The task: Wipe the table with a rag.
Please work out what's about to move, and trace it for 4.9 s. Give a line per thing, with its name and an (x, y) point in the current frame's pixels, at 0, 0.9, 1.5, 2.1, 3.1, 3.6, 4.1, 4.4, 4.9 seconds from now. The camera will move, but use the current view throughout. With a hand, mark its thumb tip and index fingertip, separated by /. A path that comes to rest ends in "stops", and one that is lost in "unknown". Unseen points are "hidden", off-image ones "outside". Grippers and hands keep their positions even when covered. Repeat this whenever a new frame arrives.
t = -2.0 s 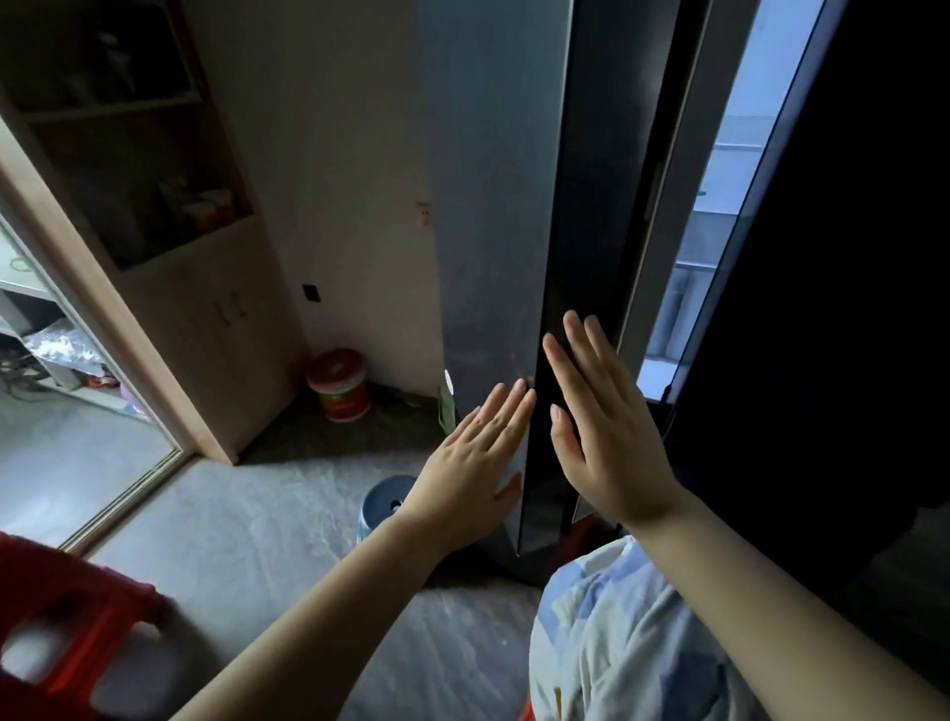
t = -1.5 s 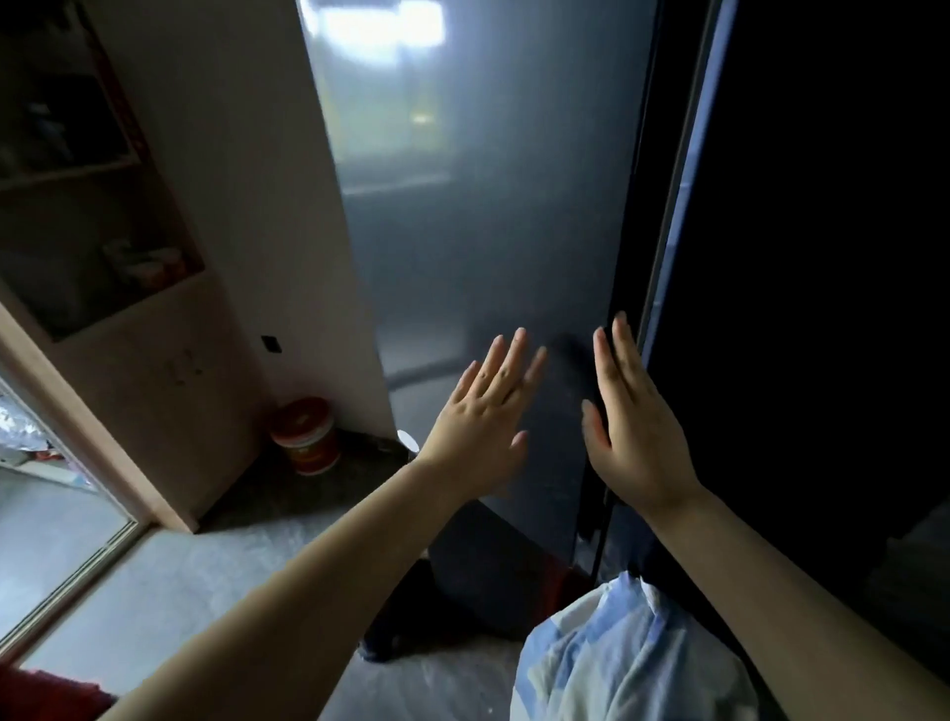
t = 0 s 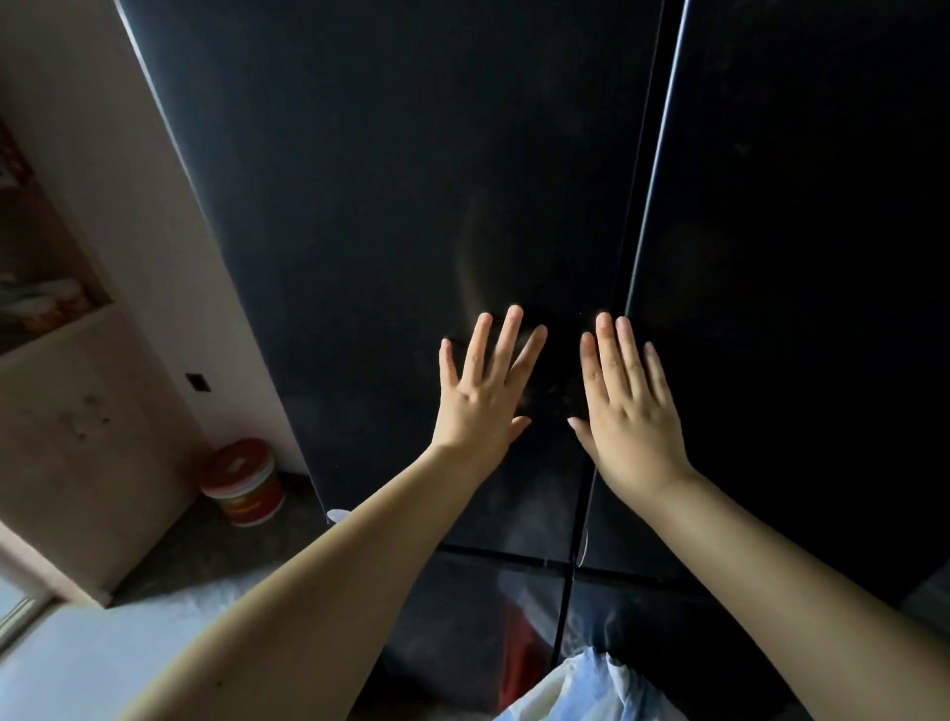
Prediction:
black refrigerator door: (430, 268) (170, 548) hidden hidden hidden hidden hidden hidden hidden
left hand: (528, 417)/(527, 325) outside unknown
right hand: (579, 413)/(597, 332) outside unknown

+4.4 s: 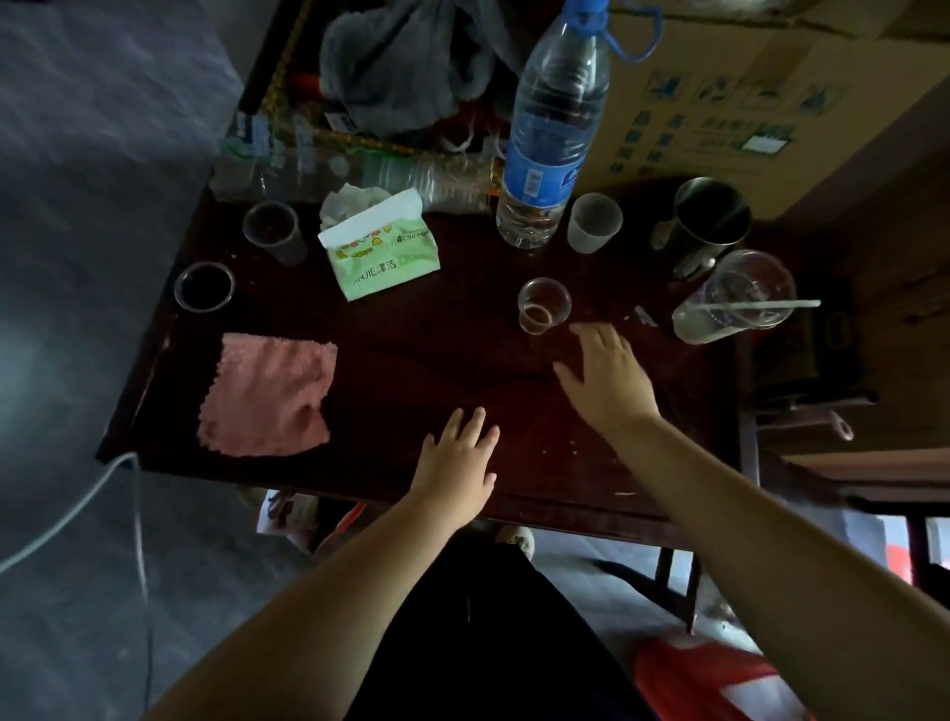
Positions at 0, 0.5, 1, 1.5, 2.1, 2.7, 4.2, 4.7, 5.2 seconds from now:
small clear plastic cup with tea residue: (542, 306) (539, 302) (617, 336) (702, 379) (708, 386) stops
pink rag: (269, 394) (269, 394) (269, 394) (269, 394) (269, 394) (269, 394) (358, 394) (385, 385) (446, 343)
left hand: (494, 467)/(494, 417) (493, 467)/(493, 417) (499, 467)/(495, 417) (505, 469)/(495, 419) (501, 472)/(494, 418) (486, 470)/(485, 418) (402, 409)/(399, 358) (433, 398)/(423, 352) (485, 364)/(488, 318)
right hand: (557, 361)/(573, 322) (523, 323)/(538, 266) (603, 351)/(622, 294) (685, 390)/(712, 344) (686, 399)/(724, 340) (516, 483)/(519, 429) (543, 452)/(581, 418) (575, 455)/(609, 418) (576, 454)/(609, 416)

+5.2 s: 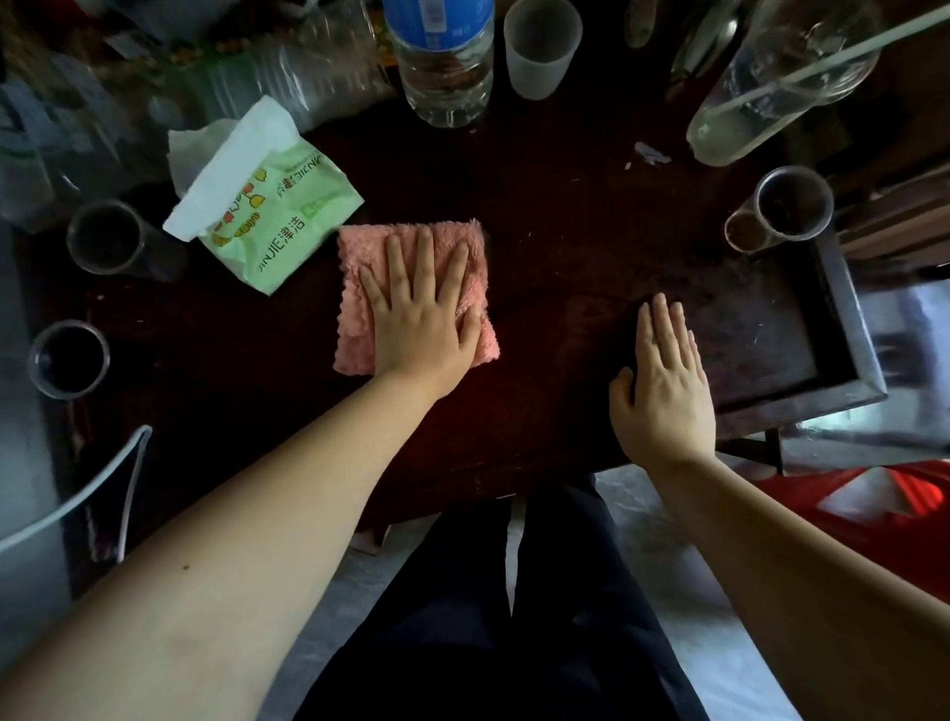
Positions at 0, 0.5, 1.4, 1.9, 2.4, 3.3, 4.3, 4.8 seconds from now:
pink rag: (414, 297) (432, 353) (455, 250) (466, 329) (492, 300) (517, 307) (554, 224) (498, 321)
left hand: (472, 304)/(452, 243) (482, 366)/(468, 301) (505, 258)/(500, 198) (513, 359)/(519, 295) (549, 317)/(539, 253) (560, 347)/(578, 285) (598, 255)/(614, 193) (545, 365)/(553, 300)

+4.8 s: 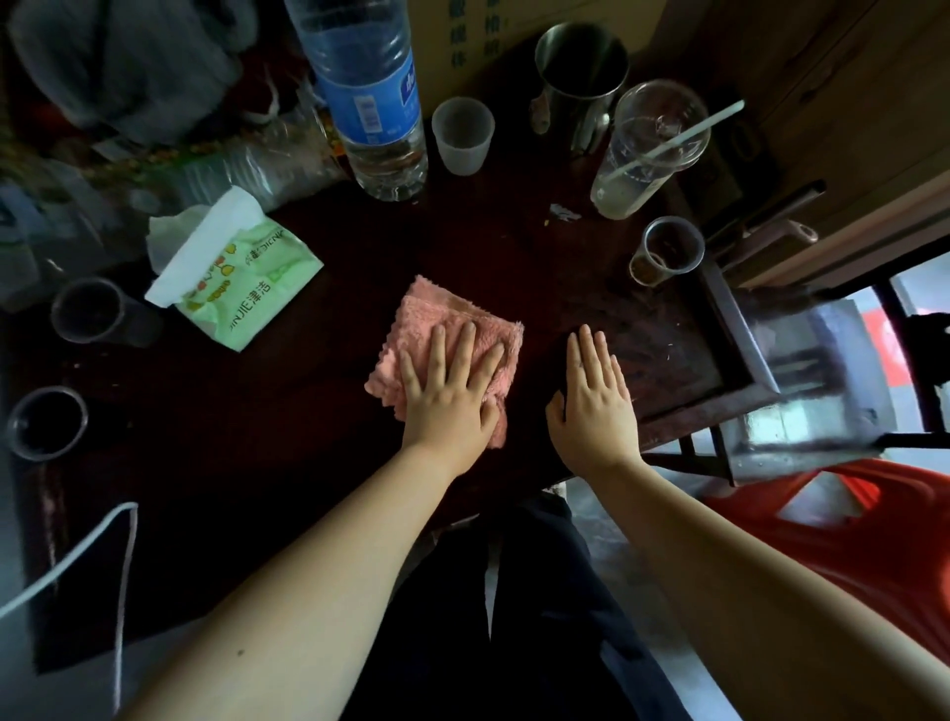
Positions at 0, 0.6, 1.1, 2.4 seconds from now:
pink rag: (447, 358) (454, 343) (474, 293) (396, 391)
left hand: (492, 394)/(493, 337) (510, 369)/(506, 308) (524, 316)/(519, 262) (446, 421)/(444, 359)
right hand: (559, 391)/(577, 336) (544, 419)/(552, 373) (543, 424)/(551, 373) (511, 432)/(524, 389)

